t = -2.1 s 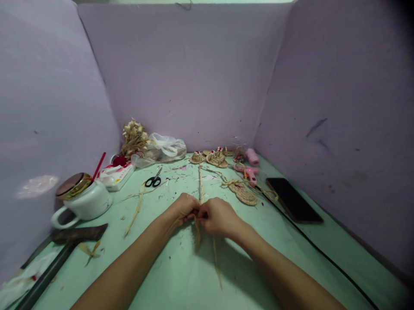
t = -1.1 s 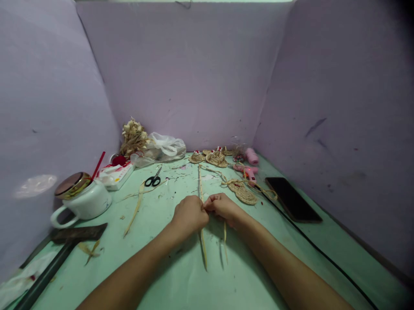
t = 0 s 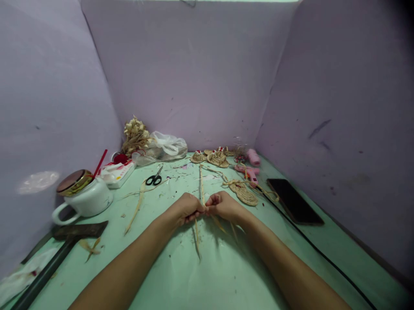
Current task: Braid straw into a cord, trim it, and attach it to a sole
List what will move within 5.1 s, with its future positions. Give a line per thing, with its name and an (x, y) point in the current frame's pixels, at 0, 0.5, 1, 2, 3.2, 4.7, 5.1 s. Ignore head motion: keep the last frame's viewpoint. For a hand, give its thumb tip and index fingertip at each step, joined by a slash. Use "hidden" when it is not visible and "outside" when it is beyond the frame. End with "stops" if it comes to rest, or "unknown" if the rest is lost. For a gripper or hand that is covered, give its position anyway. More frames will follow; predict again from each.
thin straw strand: (146, 191) (146, 191) (146, 191) (146, 191) (146, 191) (139, 217) (148, 215)
left hand: (204, 211)/(203, 212) (202, 212)/(198, 211) (204, 210)/(200, 211) (206, 220)/(206, 225) (206, 216)/(204, 217) unknown
right hand: (207, 212)/(206, 209) (210, 216)/(206, 219) (211, 200)/(212, 205) (206, 213)/(206, 211) (228, 214)/(229, 216) (171, 200)/(165, 207) (174, 185)/(177, 190)

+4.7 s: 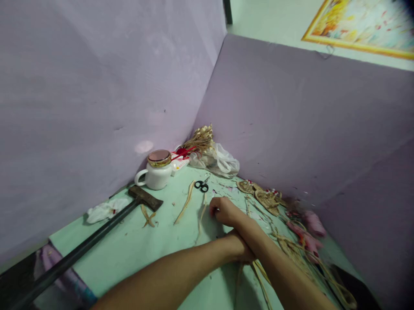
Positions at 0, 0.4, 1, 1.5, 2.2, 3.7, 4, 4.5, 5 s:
thin straw strand: (201, 217) (202, 218) (249, 231) outside outside (245, 294) (242, 294) (250, 301) (237, 283)
right hand: (218, 215)/(211, 217) (223, 201)/(223, 207) (244, 198)/(242, 196) (267, 262)/(255, 250) (262, 261)/(262, 261) (258, 254)/(262, 256) (259, 255)/(260, 257) stops

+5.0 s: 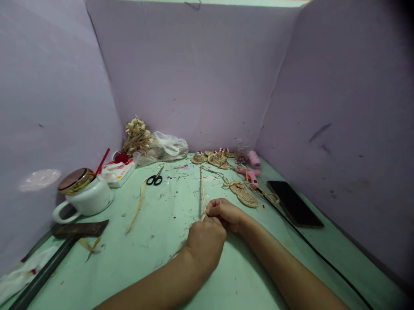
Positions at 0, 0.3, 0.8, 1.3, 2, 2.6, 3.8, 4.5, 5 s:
thin straw strand: (177, 252) (178, 254) (180, 256) (182, 255) (185, 253) (185, 249) (183, 237) (226, 262) (238, 268)
left hand: (211, 230)/(214, 225) (210, 211)/(210, 215) (208, 222)/(204, 222) (203, 222)/(202, 229) (210, 216)/(210, 219) (206, 219)/(205, 222) (205, 219)/(205, 221) (210, 218)/(208, 227) (179, 200)/(175, 204)
right hand: (207, 215)/(209, 214) (209, 216)/(212, 214) (208, 212)/(211, 213) (207, 213)/(210, 213) (208, 217)/(209, 214) (212, 220)/(211, 222) (209, 216)/(211, 217) (209, 217)/(211, 215) (206, 217)/(209, 219)

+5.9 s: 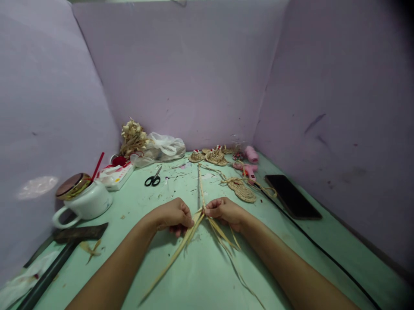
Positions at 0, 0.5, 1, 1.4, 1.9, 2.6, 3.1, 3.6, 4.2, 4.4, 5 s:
thin straw strand: (235, 268) (232, 271) (232, 269) (234, 267) (232, 268) (231, 269) (227, 272) (230, 264) (227, 270) (226, 269) (228, 263)
wide straw strip: (177, 251) (183, 257) (175, 251) (178, 255) (185, 257) (185, 260) (197, 261) (203, 258) (189, 259) (191, 262) (196, 248)
left hand: (194, 226)/(189, 228) (192, 231)/(191, 233) (199, 214)/(195, 221) (197, 212)/(196, 218) (201, 212)/(200, 213) (199, 214)/(199, 216) (199, 210)/(198, 213) (200, 205)/(198, 209) (199, 210)/(201, 212) (199, 212)/(202, 214) (189, 196)/(188, 198)
right hand: (203, 213)/(205, 214) (201, 213)/(203, 213) (200, 213)/(204, 213) (200, 212)/(203, 212) (200, 211)/(203, 212) (201, 212)/(204, 212) (201, 212)/(204, 209) (201, 207)/(203, 207) (200, 209)/(204, 208) (200, 210)/(205, 209) (203, 204)/(208, 204)

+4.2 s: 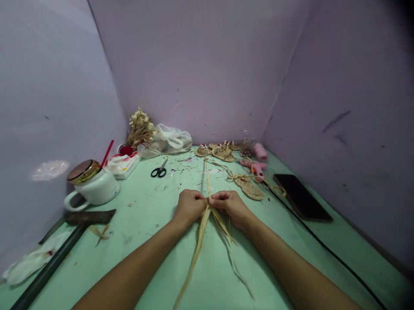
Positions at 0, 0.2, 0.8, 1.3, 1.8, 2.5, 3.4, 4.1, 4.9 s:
thin straw strand: (232, 263) (232, 262) (234, 256) (241, 259) (236, 266) (228, 263) (191, 262) (184, 256) (191, 256)
wide straw strip: (197, 250) (199, 253) (204, 239) (188, 247) (183, 247) (197, 252) (230, 247) (236, 253) (245, 246)
short torn straw piece: hidden hidden (195, 207) (109, 152) (164, 184) stops
left hand: (205, 203)/(208, 206) (206, 205)/(208, 207) (196, 189)/(195, 191) (125, 160)/(126, 157) (210, 201)/(210, 215) (206, 207)/(206, 207) (212, 204)/(208, 208) (213, 209)/(209, 211) (214, 207)/(211, 211)
right hand: (208, 203)/(211, 202) (207, 204)/(211, 202) (210, 198)/(214, 198) (214, 199)/(219, 199) (210, 201)/(214, 203) (207, 202)/(211, 201) (208, 201)/(212, 201) (211, 206)/(215, 203) (211, 206)/(216, 207)

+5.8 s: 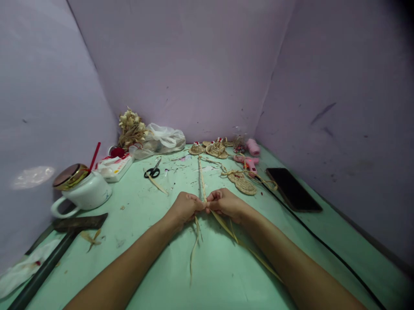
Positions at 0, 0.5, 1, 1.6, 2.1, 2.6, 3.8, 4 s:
thin straw strand: (193, 250) (192, 253) (198, 253) (194, 255) (195, 256) (195, 257) (214, 257) (218, 257)
wide straw strip: (239, 243) (234, 247) (236, 242) (230, 237) (228, 242) (235, 232) (221, 229) (218, 229)
left hand: (205, 206)/(203, 210) (203, 210)/(202, 211) (201, 207)/(196, 209) (207, 207)/(204, 209) (207, 208)/(205, 210) (206, 209)/(205, 210) (217, 228)/(213, 231) (204, 199)/(205, 206)
right hand: (206, 208)/(208, 207) (211, 208)/(209, 210) (207, 211)/(205, 218) (210, 211)/(212, 213) (206, 218)/(214, 218) (212, 215)/(216, 215) (204, 206)/(206, 208) (205, 205)/(208, 209)

